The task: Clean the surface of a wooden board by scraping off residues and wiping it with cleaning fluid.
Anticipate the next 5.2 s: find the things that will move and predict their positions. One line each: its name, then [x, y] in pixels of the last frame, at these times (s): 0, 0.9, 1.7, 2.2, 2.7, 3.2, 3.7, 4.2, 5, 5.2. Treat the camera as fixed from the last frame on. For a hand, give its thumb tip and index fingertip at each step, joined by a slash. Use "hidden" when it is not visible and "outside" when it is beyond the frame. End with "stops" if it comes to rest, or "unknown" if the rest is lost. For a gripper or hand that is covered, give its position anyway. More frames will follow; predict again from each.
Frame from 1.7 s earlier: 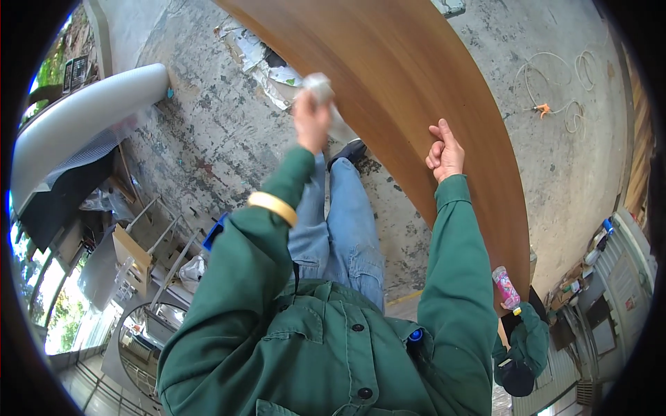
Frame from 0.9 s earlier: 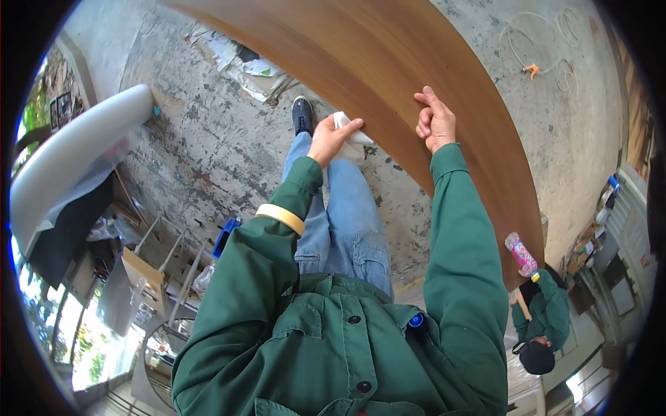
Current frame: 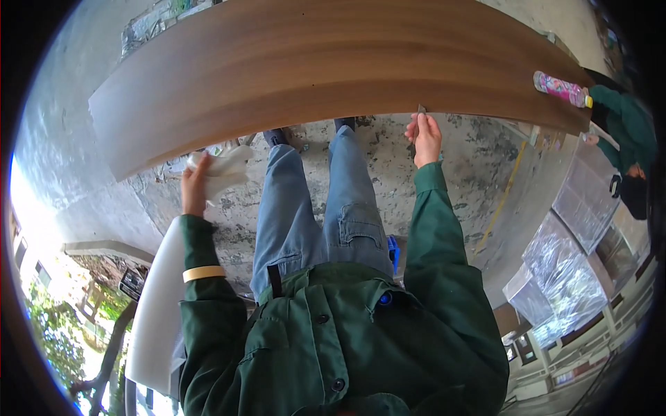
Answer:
white cloth: [221, 171] [220, 134] [219, 135] [225, 133] [227, 133] [229, 132] [233, 130] [239, 128] stops
small metal scraper blade: [421, 110] [393, 110] [399, 110] [407, 110] [392, 111] [368, 112] [347, 115] [345, 115] [353, 114] [371, 111]
left hand: [204, 154]/[210, 157] [198, 106]/[203, 108] [197, 106]/[202, 108] [202, 104]/[207, 106] [205, 103]/[210, 104] [206, 101]/[211, 104] [211, 100]/[216, 103] [215, 99]/[219, 101] unknown
right hand: [421, 115]/[413, 118] [394, 116]/[388, 122] [398, 117]/[392, 122] [406, 116]/[399, 119] [393, 118]/[387, 123] [370, 118]/[365, 124] [353, 121]/[348, 126] [347, 122]/[343, 127] [354, 121]/[349, 126] [371, 117]/[364, 122]

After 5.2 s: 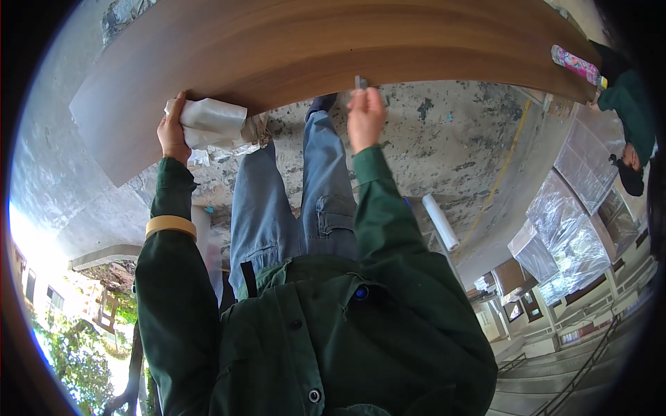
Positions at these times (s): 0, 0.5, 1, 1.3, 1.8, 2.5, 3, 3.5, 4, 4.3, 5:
white cloth: [212, 123] [211, 122] [213, 121] [213, 121] [212, 121] [213, 122] [214, 121] [214, 122] [214, 121] [212, 120] [274, 71]
small metal scraper blade: [360, 82] [373, 81] [365, 82] [362, 82] [372, 80] [324, 89] [358, 81] [340, 85] [321, 90] [348, 83] [378, 139]
left hand: [180, 96]/[186, 97] [179, 96]/[185, 97] [180, 94]/[185, 96] [179, 93]/[185, 96] [180, 94]/[186, 96] [179, 96]/[185, 97] [180, 94]/[185, 96] [180, 95]/[186, 97] [180, 95]/[185, 96] [180, 95]/[185, 96] [270, 108]/[288, 98]
right hand: [360, 90]/[353, 96] [371, 89]/[364, 93] [362, 91]/[356, 96] [361, 90]/[354, 94] [370, 86]/[362, 90] [326, 99]/[323, 103] [354, 89]/[346, 94] [338, 95]/[333, 99] [328, 97]/[322, 101] [344, 91]/[338, 97] [379, 146]/[372, 147]

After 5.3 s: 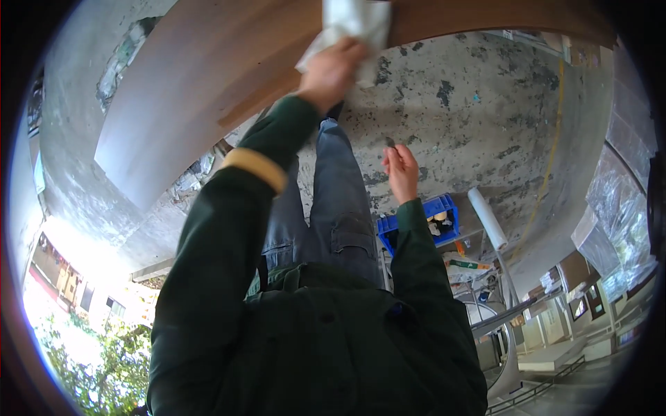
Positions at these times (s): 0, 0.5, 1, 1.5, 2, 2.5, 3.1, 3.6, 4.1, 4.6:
white cloth: [351, 29] [235, 94] [235, 92] [243, 81] [213, 105] [200, 118] [189, 131] [170, 153] [151, 167] [151, 166]
small metal scraper blade: [390, 142] [375, 128] [356, 71] [359, 60] [311, 81] [296, 91] [308, 83] [293, 95] [237, 126] [221, 139]
left hand: [349, 67]/[366, 53] [249, 133]/[257, 114] [284, 105]/[259, 103] [288, 95]/[263, 91] [259, 116]/[232, 112] [242, 130]/[218, 127] [220, 145]/[204, 143] [195, 165]/[183, 162] [177, 178]/[164, 175] [178, 178]/[164, 175]
right hand: [389, 150]/[385, 154] [375, 136]/[369, 139] [358, 75]/[351, 83] [360, 68]/[354, 76] [313, 91]/[313, 94] [302, 97]/[302, 103] [311, 91]/[310, 96] [297, 101]/[296, 107] [239, 135]/[243, 135] [223, 143]/[226, 145]

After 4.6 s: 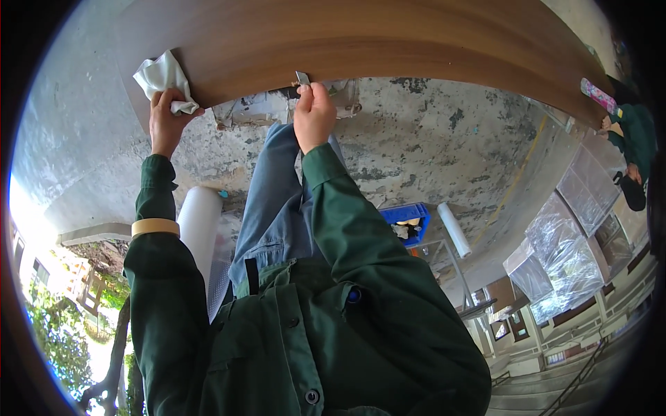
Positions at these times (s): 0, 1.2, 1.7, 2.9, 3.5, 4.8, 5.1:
white cloth: [165, 80] [145, 165] [142, 168] [154, 107] [402, 57] [475, 72] [386, 69]
small metal scraper blade: [303, 79] [244, 97] [185, 117] [257, 143] hidden hidden hidden
left hand: [198, 110]/[180, 99] [147, 170]/[141, 168] [145, 173]/[141, 172] [170, 137]/[161, 108] [411, 93]/[437, 75] [477, 105]/[498, 84] [400, 106]/[420, 74]
right hand: [306, 85]/[303, 89] [244, 108]/[242, 114] [186, 125]/[188, 126] [253, 146]/[248, 146] [398, 185]/[392, 181] [468, 157]/[464, 160] [490, 152]/[487, 154]

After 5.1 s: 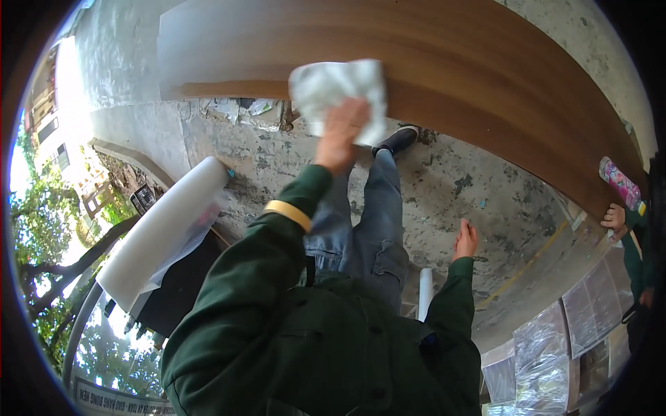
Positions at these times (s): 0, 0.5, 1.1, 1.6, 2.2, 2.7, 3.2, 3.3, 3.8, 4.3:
white cloth: [338, 99] [378, 92] [347, 80] [289, 79] [232, 86] [219, 77] [219, 74] [218, 75] [213, 77] [212, 77]
small metal scraper blade: hidden hidden [486, 153] [480, 143] [493, 162] [438, 128] [359, 106] [385, 114] [350, 106] [346, 137]
left hand: [348, 137]/[370, 108] [394, 134]/[412, 98] [386, 121]/[377, 78] [342, 113]/[303, 69] [281, 104]/[238, 72] [266, 94]/[225, 63] [267, 92]/[225, 60] unknown
right hand: [464, 221]/[460, 223] [454, 201]/[455, 200] [484, 161]/[474, 159] [477, 149]/[467, 151] [489, 166]/[480, 166] [435, 133]/[425, 134] [358, 113]/[354, 118] [383, 120]/[372, 123] [348, 114]/[341, 119] [347, 143]/[343, 148]

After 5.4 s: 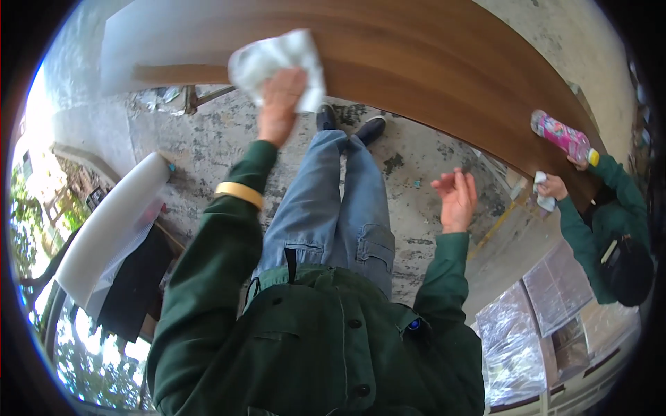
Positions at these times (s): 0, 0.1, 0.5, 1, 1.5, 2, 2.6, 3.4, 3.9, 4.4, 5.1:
white cloth: [277, 71] [242, 67] [312, 80] [348, 63] [227, 48] [231, 49] [229, 48] [232, 47] hidden hidden hidden
small metal scraper blade: [437, 158] [454, 164] [456, 149] [490, 150] [472, 143] [458, 137] [442, 130] [482, 147] stops
left hand: [285, 103]/[306, 74] [257, 95]/[267, 64] [321, 118]/[344, 89] [351, 98]/[382, 70] [256, 43]/[239, 26] [262, 44]/[244, 25] stops
right hand: [461, 174]/[457, 170] [457, 171]/[452, 169] [455, 156]/[448, 153] [487, 153]/[480, 152] [469, 148]/[461, 147] [457, 143]/[449, 145] [440, 137]/[432, 140] [478, 151]/[471, 151] stops

